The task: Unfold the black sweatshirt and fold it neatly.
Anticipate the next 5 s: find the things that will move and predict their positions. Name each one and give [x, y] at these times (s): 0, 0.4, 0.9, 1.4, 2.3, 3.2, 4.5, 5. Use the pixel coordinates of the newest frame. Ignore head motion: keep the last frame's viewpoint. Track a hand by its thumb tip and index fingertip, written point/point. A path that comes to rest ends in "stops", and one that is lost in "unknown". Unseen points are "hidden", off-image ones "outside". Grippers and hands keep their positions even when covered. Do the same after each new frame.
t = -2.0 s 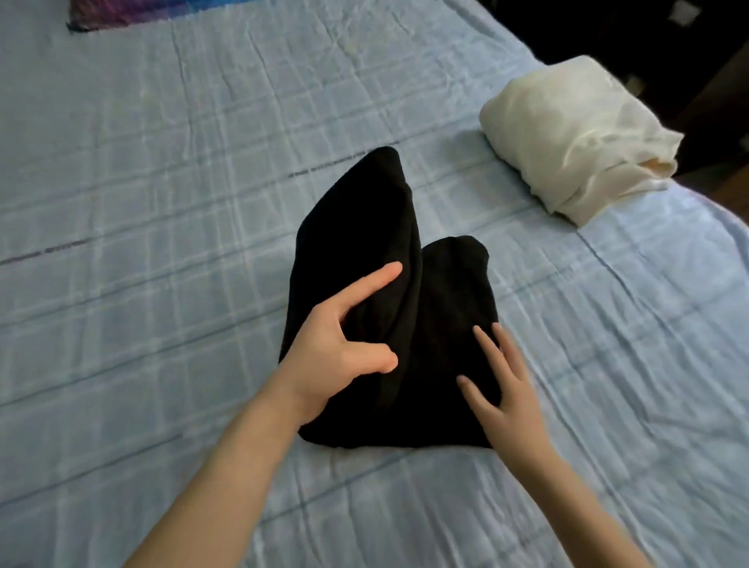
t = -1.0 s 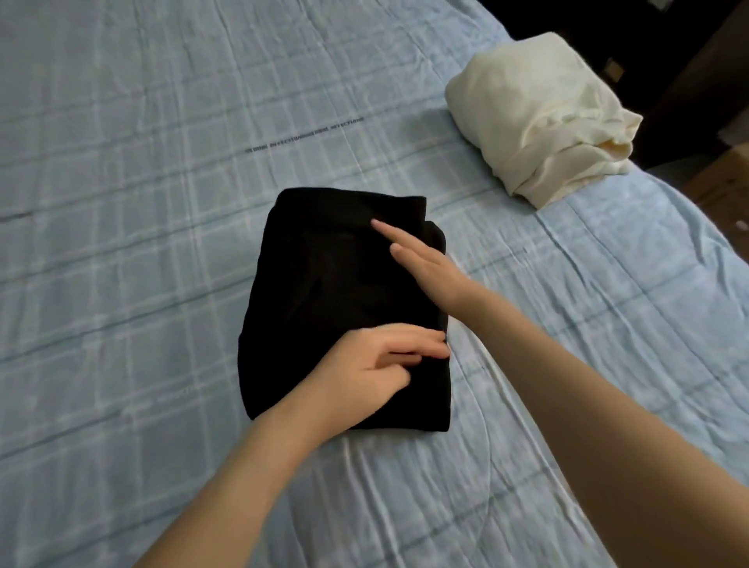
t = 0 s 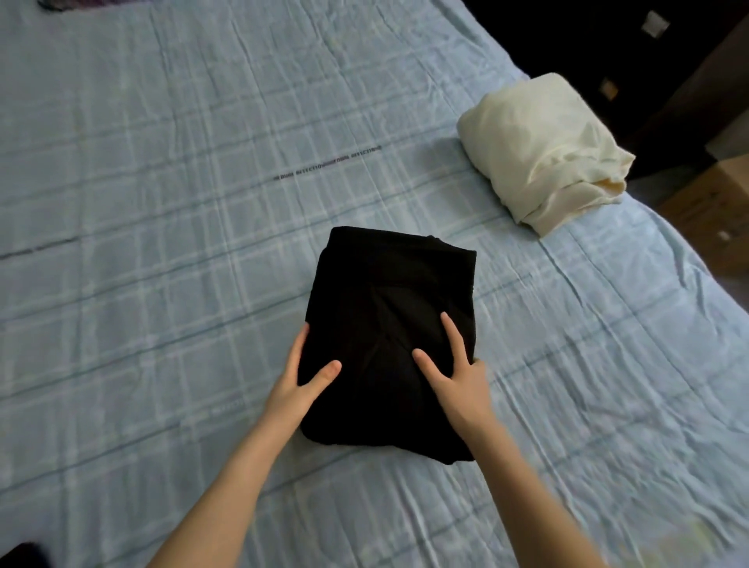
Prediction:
black folded garment: [390, 343] [404, 447] outside outside outside [553, 292] [631, 272] [613, 258]
left hand: [337, 361]/[309, 319] outside/[280, 458] unknown
right hand: [414, 347]/[444, 311] [456, 562]/[498, 478] unknown

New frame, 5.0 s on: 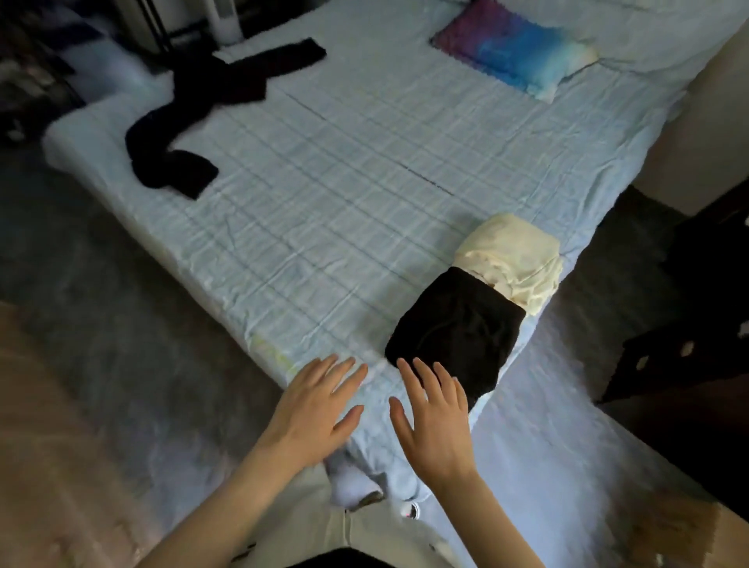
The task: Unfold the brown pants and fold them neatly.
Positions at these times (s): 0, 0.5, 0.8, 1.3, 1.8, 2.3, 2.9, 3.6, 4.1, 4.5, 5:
brown pants: [199, 94] [199, 94] [199, 94] [199, 94] [199, 94] [199, 94] [199, 94] [170, 82] [111, 68] [119, 104] [235, 196]
left hand: [358, 408]/[360, 375] [127, 393]/[141, 362] outside outside outside [22, 32]/[43, 33] [159, 60]/[156, 41] [160, 70]/[162, 56] [114, 47]/[128, 27] [137, 71]/[154, 51] [229, 177]/[244, 164]
right hand: [392, 398]/[403, 365] [188, 371]/[213, 342] [41, 325]/[74, 299] [5, 199]/[32, 193] [37, 91]/[68, 93] [65, 60]/[85, 54] [166, 68]/[184, 56] [172, 82]/[183, 72] [110, 60]/[129, 47] [122, 93]/[140, 81] [244, 201]/[268, 206]

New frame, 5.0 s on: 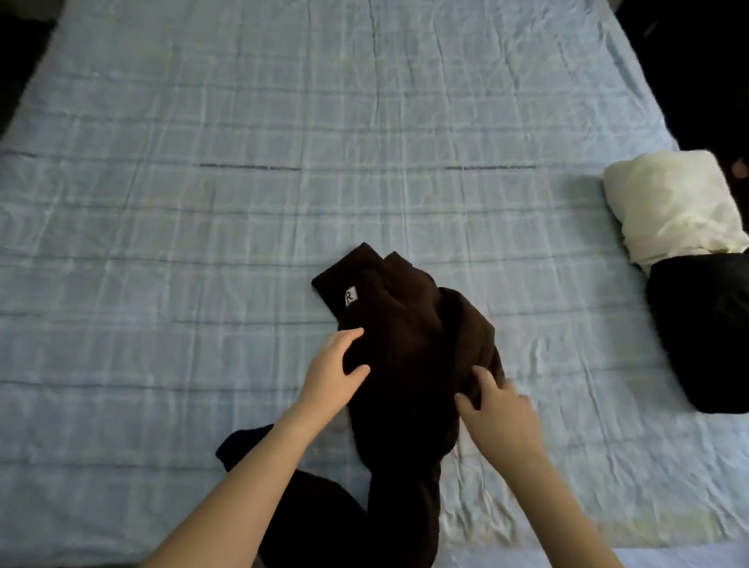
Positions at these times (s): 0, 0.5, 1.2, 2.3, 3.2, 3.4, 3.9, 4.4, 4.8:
brown pants: [407, 386] [409, 381] [420, 369] [386, 372] outside [372, 438] [387, 302] [386, 280] [386, 280]
left hand: [367, 367]/[362, 328] [364, 325]/[349, 325] [389, 302]/[369, 293] [323, 250]/[250, 207] unknown
right hand: [459, 393]/[476, 364] [386, 302]/[397, 269] [430, 280]/[437, 251] [575, 249]/[637, 152] unknown

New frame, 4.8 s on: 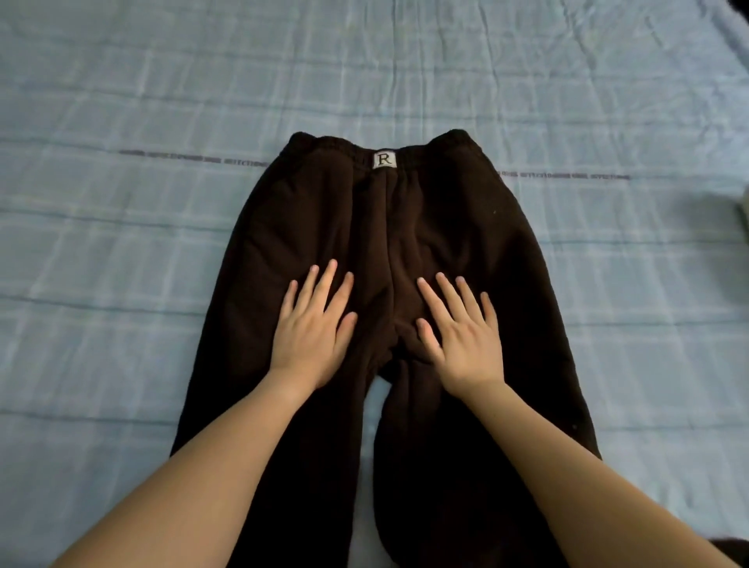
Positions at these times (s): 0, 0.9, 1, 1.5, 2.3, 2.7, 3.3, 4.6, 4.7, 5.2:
brown pants: [389, 340] [389, 340] [389, 340] [351, 397] [340, 435] [337, 479] [402, 461] [447, 567] outside [433, 529]
left hand: [349, 312]/[343, 278] outside outside outside outside outside outside outside outside outside
right hand: [423, 320]/[425, 283] outside outside outside outside outside outside outside outside outside

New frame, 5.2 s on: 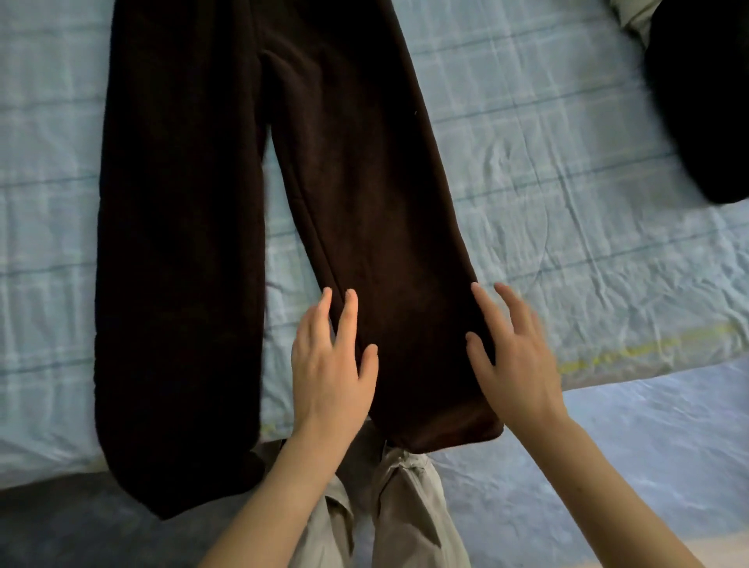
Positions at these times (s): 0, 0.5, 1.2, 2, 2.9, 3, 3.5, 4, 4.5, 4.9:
brown pants: [269, 117] [269, 125] [271, 116] [242, 250] [276, 231] [276, 238] [283, 251] [285, 236] [298, 222] [298, 222]
left hand: [368, 345]/[346, 293] [377, 289]/[365, 251] [451, 197]/[431, 157] [170, 200]/[154, 115] [97, 326]/[81, 278] [95, 350]/[75, 298] [107, 421]/[89, 359] [99, 402]/[73, 353] [161, 322]/[158, 281] [166, 323]/[163, 281]
right hand: [473, 333]/[478, 285] [402, 289]/[400, 251] [441, 297]/[448, 246] [174, 395]/[145, 316] [161, 395]/[166, 354] [186, 405]/[203, 360] [214, 434]/[216, 387] [221, 417]/[232, 366] [202, 317]/[208, 277] [209, 317]/[214, 275]

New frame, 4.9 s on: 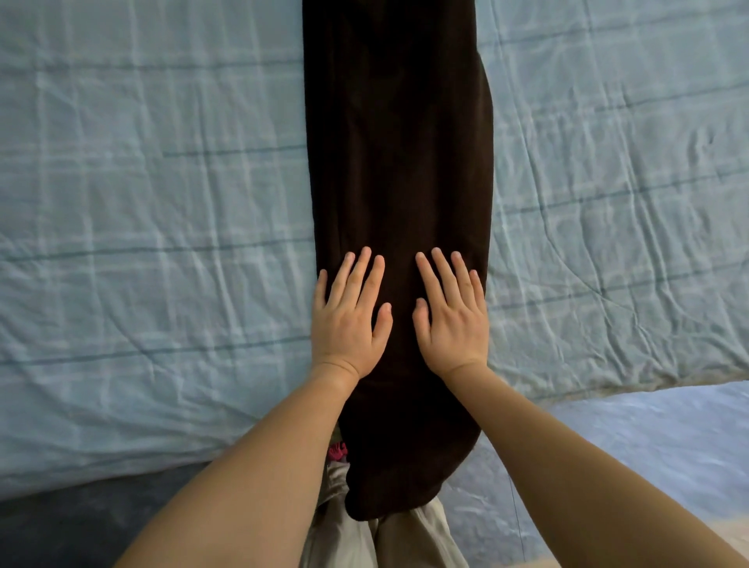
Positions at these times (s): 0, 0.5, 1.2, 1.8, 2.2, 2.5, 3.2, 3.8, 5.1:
brown pants: [400, 217] [400, 217] [400, 217] [400, 217] [400, 217] [400, 217] [405, 217] [411, 230] [381, 140]
left hand: [381, 301]/[373, 259] [382, 302]/[374, 259] [377, 76]/[366, 35] [371, 93]/[357, 58] [380, 218]/[358, 182] [387, 345]/[357, 298] [384, 483]/[353, 418] [397, 520]/[339, 442] [378, 110]/[336, 69]
right hand: [423, 297]/[427, 254] [424, 299]/[427, 256] [422, 60]/[423, 8] [414, 84]/[416, 41] [435, 246]/[438, 203] [435, 360]/[446, 318] [442, 466]/[463, 404] [468, 517]/[508, 452] [430, 115]/[462, 57]

